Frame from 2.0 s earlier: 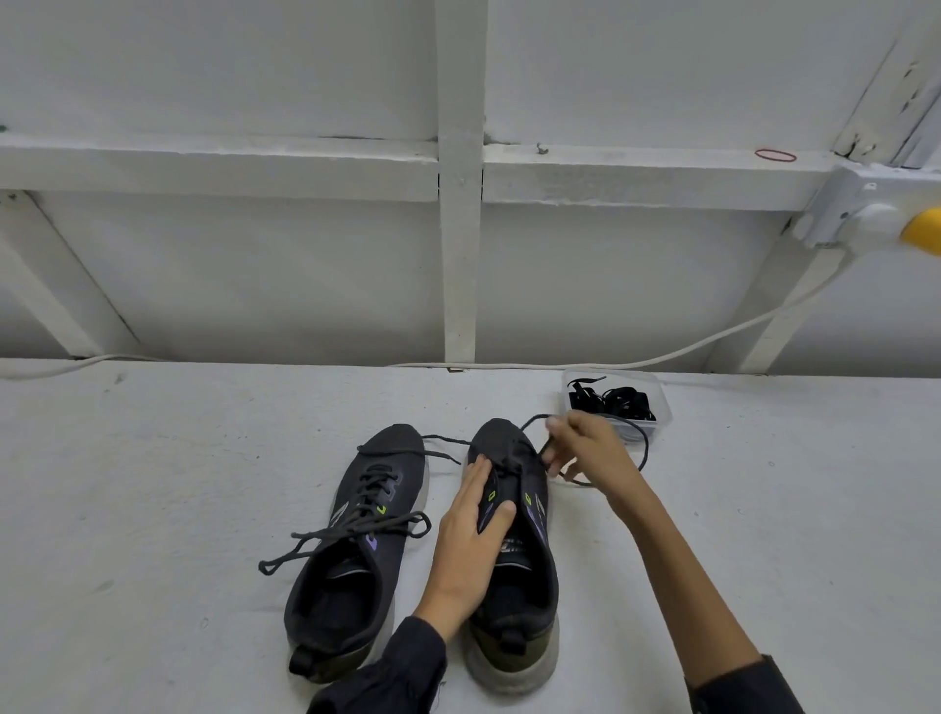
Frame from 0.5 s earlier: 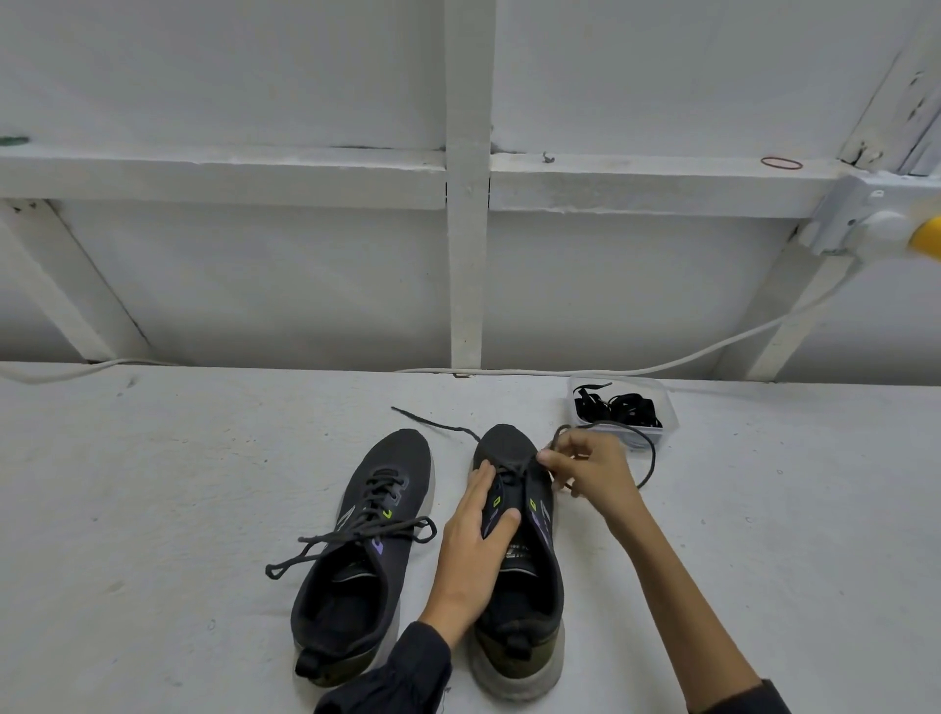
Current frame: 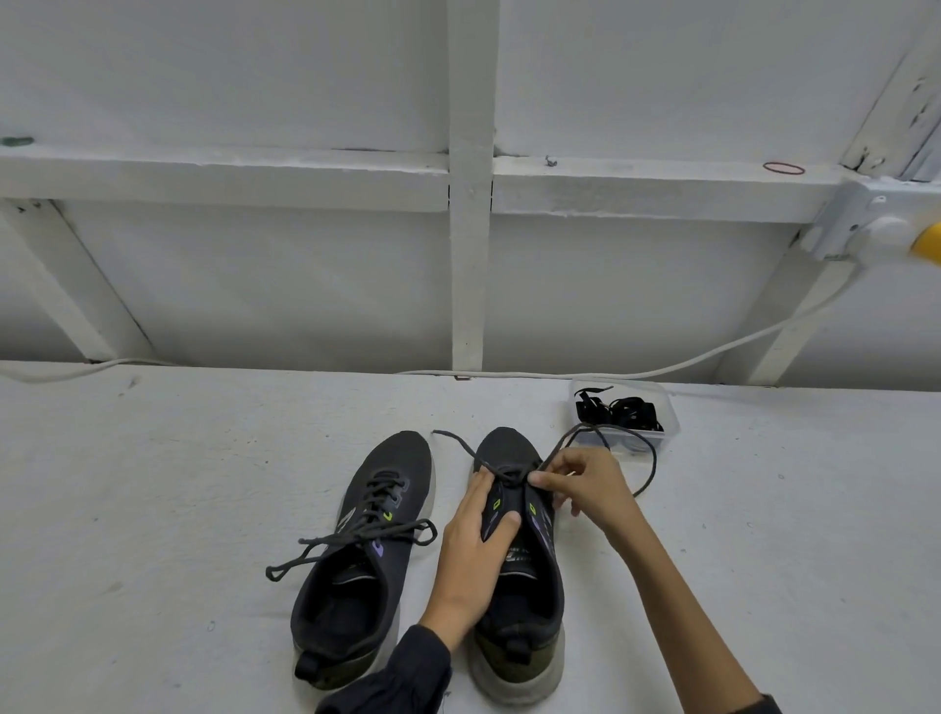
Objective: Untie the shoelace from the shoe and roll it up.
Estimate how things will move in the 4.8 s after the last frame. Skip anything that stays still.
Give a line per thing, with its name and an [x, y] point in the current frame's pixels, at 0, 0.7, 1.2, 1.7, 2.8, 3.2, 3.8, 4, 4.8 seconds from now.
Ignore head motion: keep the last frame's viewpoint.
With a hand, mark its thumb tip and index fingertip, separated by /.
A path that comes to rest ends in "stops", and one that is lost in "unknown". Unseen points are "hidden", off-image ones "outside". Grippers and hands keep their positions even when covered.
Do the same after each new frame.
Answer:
dark gray shoelace: [566, 446] [571, 431] [613, 451] [617, 450] [612, 457] [616, 458] [621, 458] [620, 459] [589, 459]
left hand: [514, 511]/[492, 461] [515, 510]/[492, 462] [512, 511]/[489, 462] [510, 510]/[490, 461] [514, 477]/[520, 461] [519, 470]/[522, 464] [499, 470]/[506, 455] [491, 477]/[496, 470] [502, 459]/[484, 459]
right hand: [528, 479]/[543, 486] [536, 474]/[548, 481] [530, 479]/[542, 490] [560, 441]/[561, 450] [534, 480]/[534, 481] [534, 478]/[531, 478] [552, 460]/[558, 508] [528, 486]/[532, 491] [514, 506]/[534, 463]

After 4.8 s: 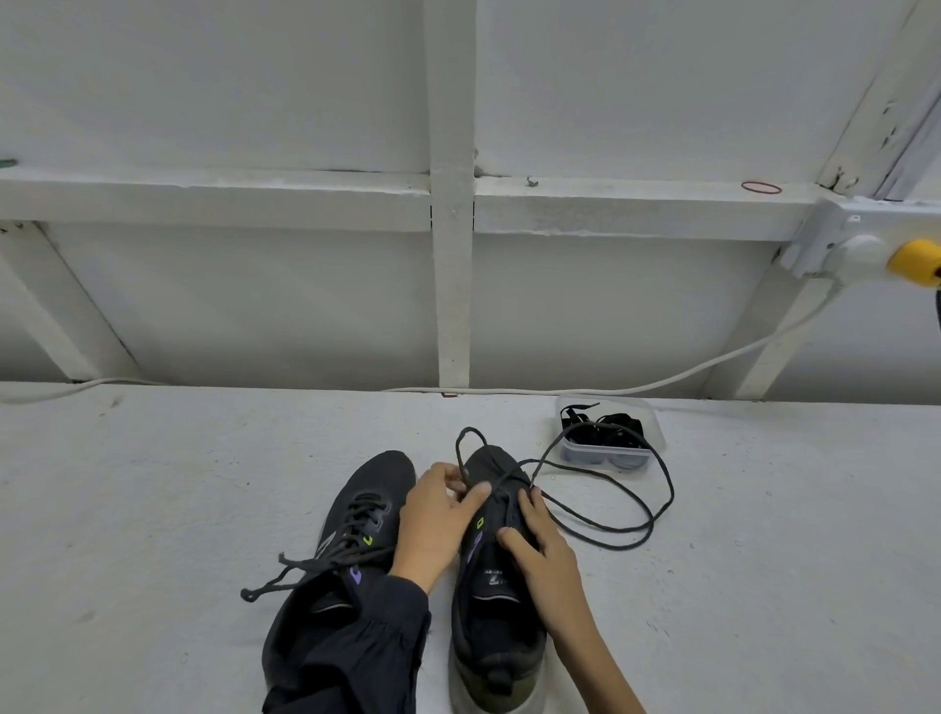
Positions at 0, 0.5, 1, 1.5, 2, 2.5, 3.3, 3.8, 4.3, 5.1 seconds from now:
dark gray shoelace: [573, 478] [544, 479] [531, 484] [501, 490] [468, 476] [455, 474] [424, 435] [444, 461] [451, 486] [489, 503]
left hand: [486, 480]/[468, 479] [471, 447]/[460, 451] [436, 421]/[436, 429] [430, 417]/[432, 423] [452, 449]/[446, 463] [475, 485]/[476, 485] [423, 424]/[421, 439] [464, 458]/[466, 471] [478, 416]/[505, 435] [514, 444]/[567, 494]
right hand: [498, 528]/[518, 483] [499, 529]/[517, 486] [499, 531]/[517, 488] [493, 528]/[511, 488] [495, 524]/[502, 487] [494, 525]/[509, 486] [500, 532]/[517, 489] [490, 504]/[498, 477] [469, 569]/[461, 557] [505, 464]/[512, 479]

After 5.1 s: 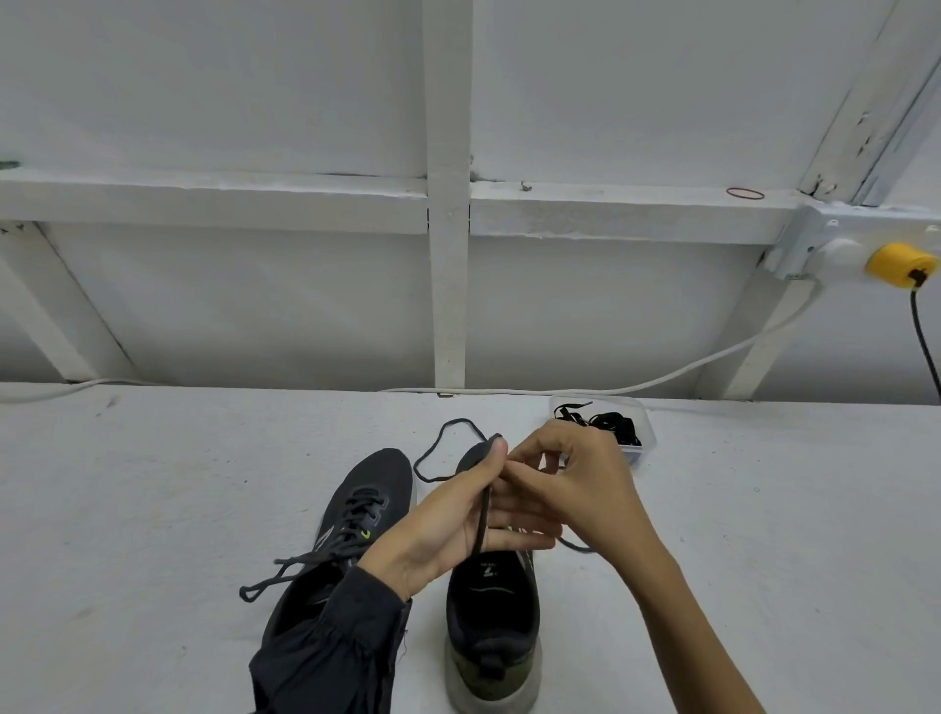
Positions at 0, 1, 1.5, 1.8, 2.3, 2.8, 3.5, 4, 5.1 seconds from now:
dark gray shoelace: [485, 493] [494, 510] [501, 496] [482, 481] [485, 496] [494, 504] [481, 501] [443, 456] [442, 480]
left hand: [509, 435]/[560, 484] [542, 477]/[581, 498] [550, 497]/[589, 505] [524, 448]/[562, 445] [525, 472]/[560, 475] [512, 438]/[573, 501] [521, 431]/[547, 499] [446, 387]/[499, 401] [471, 415]/[478, 479]
right hand: [500, 456]/[507, 469] [508, 458]/[483, 434] [510, 443]/[495, 442] [488, 517]/[488, 533] [512, 534]/[515, 546] [508, 489]/[513, 476] [472, 503]/[487, 506] [474, 494]/[490, 507] [470, 433]/[463, 435]

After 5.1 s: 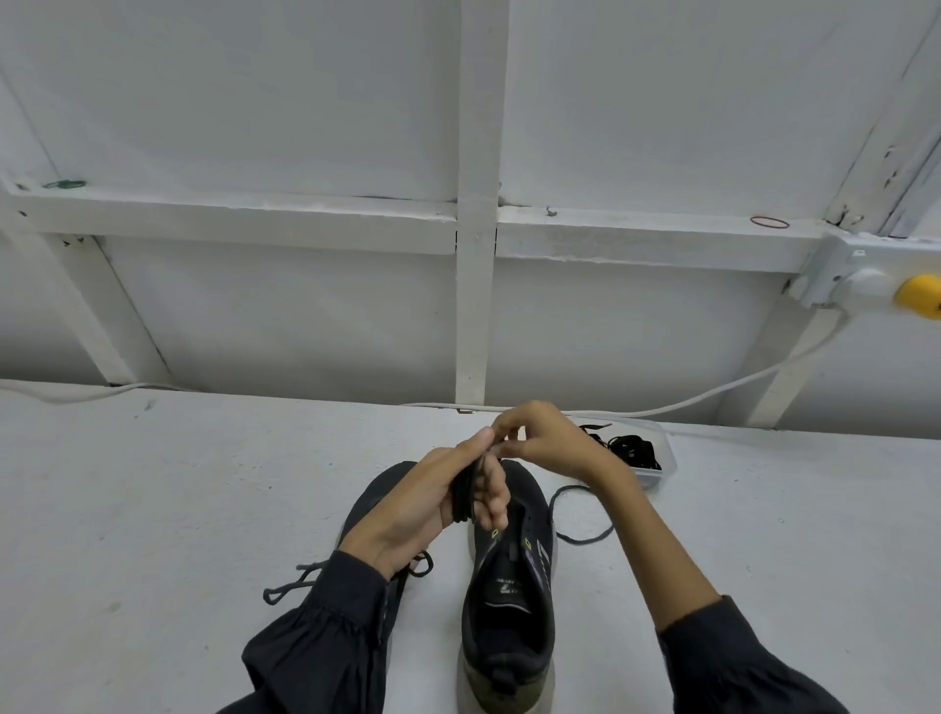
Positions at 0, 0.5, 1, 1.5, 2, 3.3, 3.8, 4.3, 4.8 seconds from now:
dark gray shoelace: [463, 493] [459, 499] [460, 499] [493, 506] [499, 516] [493, 492] [491, 499] [503, 489] [487, 480]
left hand: [494, 430]/[500, 493] [485, 450]/[489, 488] [488, 450]/[493, 488] [523, 458]/[521, 499] [528, 452]/[548, 504] [486, 409]/[566, 491] [501, 425]/[558, 485] [554, 507]/[568, 508] [543, 518]/[553, 480]
right hand: [490, 449]/[484, 451] [495, 433]/[480, 438] [517, 413]/[502, 421] [522, 473]/[504, 410] [501, 476]/[482, 481] [508, 511]/[482, 509] [515, 504]/[524, 527] [498, 476]/[494, 487] [523, 533]/[526, 555]

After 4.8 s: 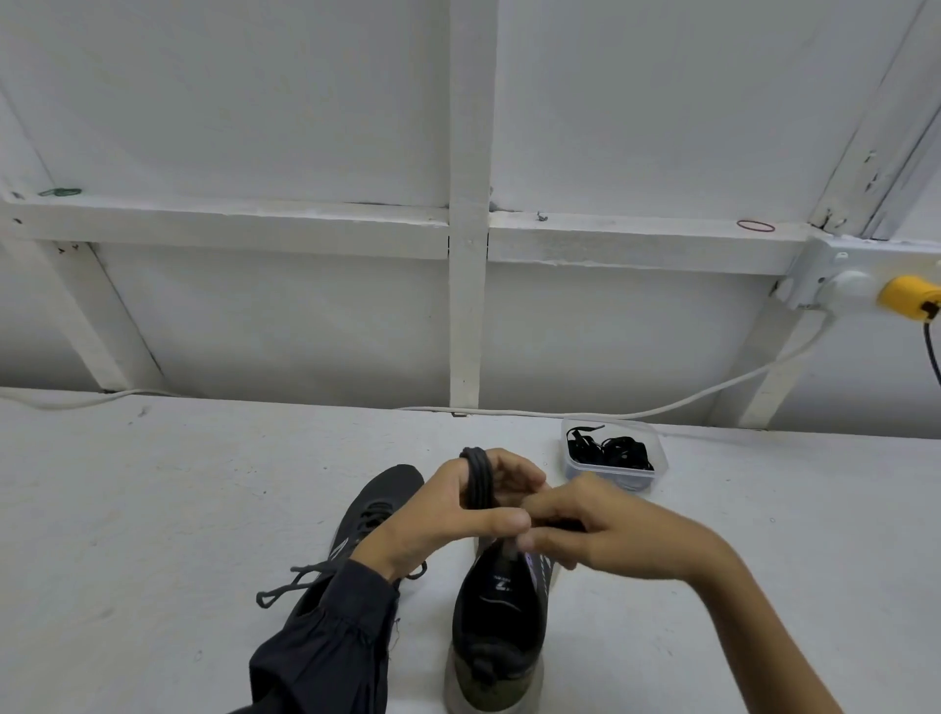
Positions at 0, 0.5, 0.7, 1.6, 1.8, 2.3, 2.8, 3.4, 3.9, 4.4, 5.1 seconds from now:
dark gray shoelace: [478, 480] [500, 508] [493, 496] [468, 483] [470, 484] [480, 491] [479, 500] [478, 489] [495, 484] [503, 483] [496, 496]
left hand: [533, 517]/[543, 479] [553, 559]/[564, 533] [552, 523]/[561, 509] [483, 432]/[530, 451] [483, 432]/[521, 460] [497, 439]/[543, 463] [502, 453]/[548, 484] [495, 447]/[538, 451] [492, 446]/[542, 452] [487, 440]/[527, 442] [466, 438]/[507, 439]
right hand: [513, 531]/[516, 553] [495, 452]/[492, 462] [487, 492]/[482, 495] [489, 486]/[488, 490] [495, 480]/[491, 487] [507, 489]/[498, 490] [497, 483]/[495, 482] [479, 502]/[476, 475] [501, 489]/[482, 486] [522, 479]/[511, 472] [520, 501]/[516, 478]

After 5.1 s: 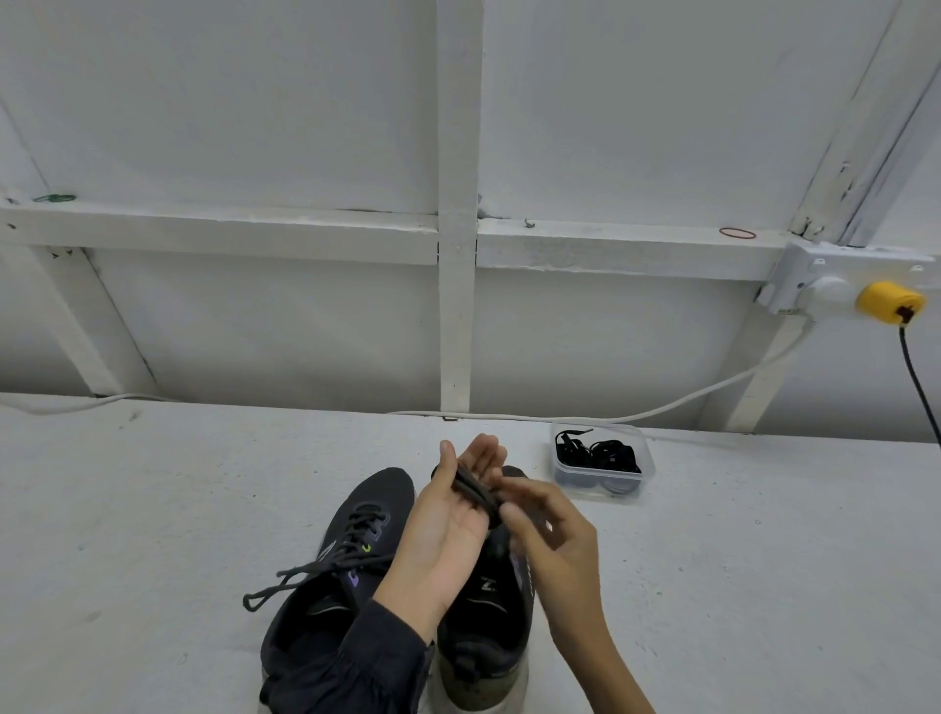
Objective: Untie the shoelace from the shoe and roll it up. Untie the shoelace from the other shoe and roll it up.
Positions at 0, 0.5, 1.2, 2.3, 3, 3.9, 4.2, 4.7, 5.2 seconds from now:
dark gray shoelace: [476, 493] [505, 507] [516, 502] [684, 520] [679, 544] stops
dark gray sneaker: [488, 593] [488, 593] [488, 593] [488, 593] [488, 593] [524, 595] [535, 592] stops
dark gray sneaker: [337, 581] [337, 581] [337, 581] [337, 581] [337, 581] [337, 581] [337, 581] [334, 587] [302, 564]
dark gray shoelace: [341, 562] [341, 562] [341, 562] [341, 562] [341, 562] [341, 562] [341, 562] [337, 556] [306, 534]
left hand: [451, 439]/[492, 440] [497, 446]/[525, 477] [526, 470]/[551, 506] [668, 514]/[668, 516] [668, 486]/[650, 498] [503, 520]/[484, 501] [322, 493]/[332, 459] [290, 552]/[316, 537] [273, 536]/[292, 533]
right hand: [504, 502]/[501, 479] [528, 517]/[512, 511] [523, 497]/[521, 468] [705, 522]/[707, 504] [688, 531]/[710, 501] [535, 527]/[546, 491] [413, 542]/[434, 482] [40, 712]/[90, 671] [345, 539]/[338, 513]

